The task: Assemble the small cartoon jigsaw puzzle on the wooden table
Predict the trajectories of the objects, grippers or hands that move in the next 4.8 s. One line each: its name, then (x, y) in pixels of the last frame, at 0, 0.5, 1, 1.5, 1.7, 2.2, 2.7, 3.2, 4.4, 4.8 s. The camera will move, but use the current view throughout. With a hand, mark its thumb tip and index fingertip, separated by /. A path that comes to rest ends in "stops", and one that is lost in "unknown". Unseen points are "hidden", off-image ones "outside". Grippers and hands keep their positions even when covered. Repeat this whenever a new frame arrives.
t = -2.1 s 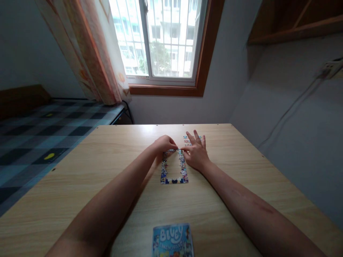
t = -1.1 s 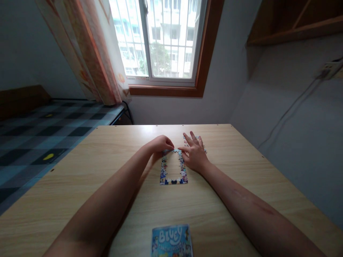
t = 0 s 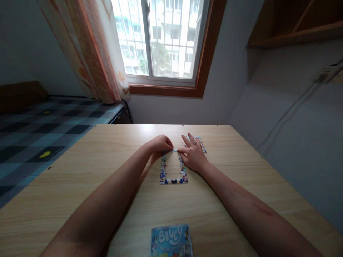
left hand: (172, 150)/(172, 150) (169, 146)/(168, 147) (162, 153)/(160, 150) (162, 150)/(160, 149) (161, 150)/(160, 148) (161, 147)/(159, 145) (153, 130)/(149, 137) (148, 140)/(146, 138) (147, 155)/(143, 148) (148, 154)/(142, 148)
right hand: (181, 154)/(177, 155) (187, 150)/(182, 149) (184, 151)/(181, 152) (184, 151)/(181, 152) (185, 151)/(181, 151) (184, 152)/(180, 153) (191, 146)/(185, 143) (193, 144)/(189, 137) (197, 145)/(192, 138) (215, 145)/(214, 137)

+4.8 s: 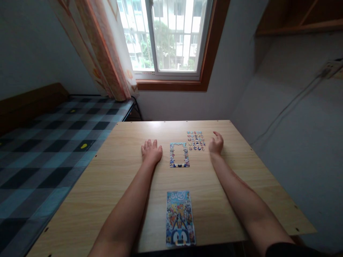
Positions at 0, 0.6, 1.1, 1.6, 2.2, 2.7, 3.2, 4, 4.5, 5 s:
right hand: (213, 139)/(213, 132) (212, 139)/(210, 134) (210, 140)/(207, 135) (205, 131)/(204, 129) (204, 129)/(203, 128) unknown

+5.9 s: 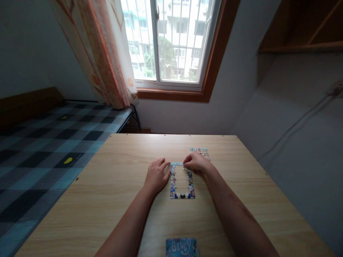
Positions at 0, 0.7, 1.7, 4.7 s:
right hand: (186, 166)/(183, 167) (185, 166)/(183, 164) (186, 165)/(187, 164) (187, 171)/(182, 160)

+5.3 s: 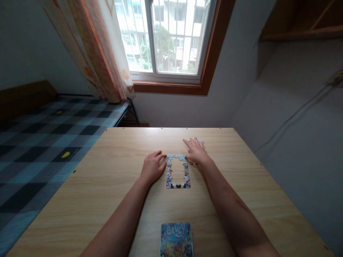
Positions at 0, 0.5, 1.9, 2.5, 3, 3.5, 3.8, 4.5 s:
small light blue puzzle piece: (197, 142) (197, 142) (197, 142) (197, 142) (198, 141) (214, 142) (206, 140) (174, 156)
left hand: (165, 162)/(166, 157) (165, 161)/(166, 155) (160, 156)/(159, 159) (161, 157)/(161, 159) (160, 157)/(162, 158) (160, 157)/(161, 156) (162, 157)/(164, 157) (170, 160)/(173, 156)
right hand: (187, 157)/(184, 140) (207, 137)/(205, 131) (199, 141)/(199, 139) (198, 143)/(199, 140) (198, 143)/(199, 140) (215, 137)/(217, 137) (204, 141)/(205, 139) (177, 159)/(172, 150)

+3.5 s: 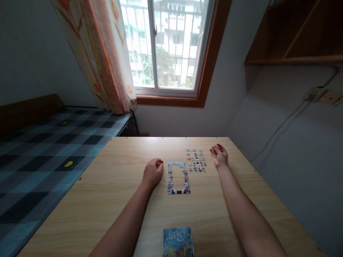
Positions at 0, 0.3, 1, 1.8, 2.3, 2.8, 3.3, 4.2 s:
small light blue puzzle piece: (211, 150) (204, 148) (175, 163) (177, 163) (177, 165) stops
left hand: (161, 164)/(163, 164) (164, 164)/(165, 164) (171, 167)/(174, 163) (177, 163)/(178, 161) (174, 166)/(175, 164) (174, 167)/(176, 164) (175, 167)/(177, 165) (174, 164)/(177, 164)
right hand: (212, 145)/(214, 145) (202, 149)/(203, 148) (177, 166)/(173, 158) (184, 159)/(182, 151) (182, 163)/(181, 164) (182, 164)/(180, 165) stops

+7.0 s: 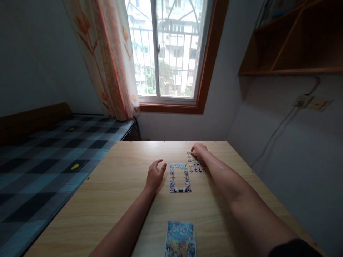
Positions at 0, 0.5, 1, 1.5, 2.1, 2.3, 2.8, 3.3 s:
small multicolored puzzle piece: (192, 152) (188, 149) (177, 160) (174, 162) (173, 163) (174, 164) (177, 166) (175, 168)
left hand: (164, 164)/(163, 161) (163, 164)/(162, 163) (166, 164)/(167, 163) (173, 165)/(173, 163) (171, 164)/(172, 163) (172, 165)/(173, 163) (169, 164)/(171, 160) (172, 166)/(172, 164)
right hand: (192, 153)/(191, 152) (189, 148)/(190, 148) (176, 159)/(176, 157) (175, 163)/(175, 161) (176, 163)/(175, 163) (175, 165)/(174, 165) (177, 165)/(176, 166) (177, 167)/(175, 169)

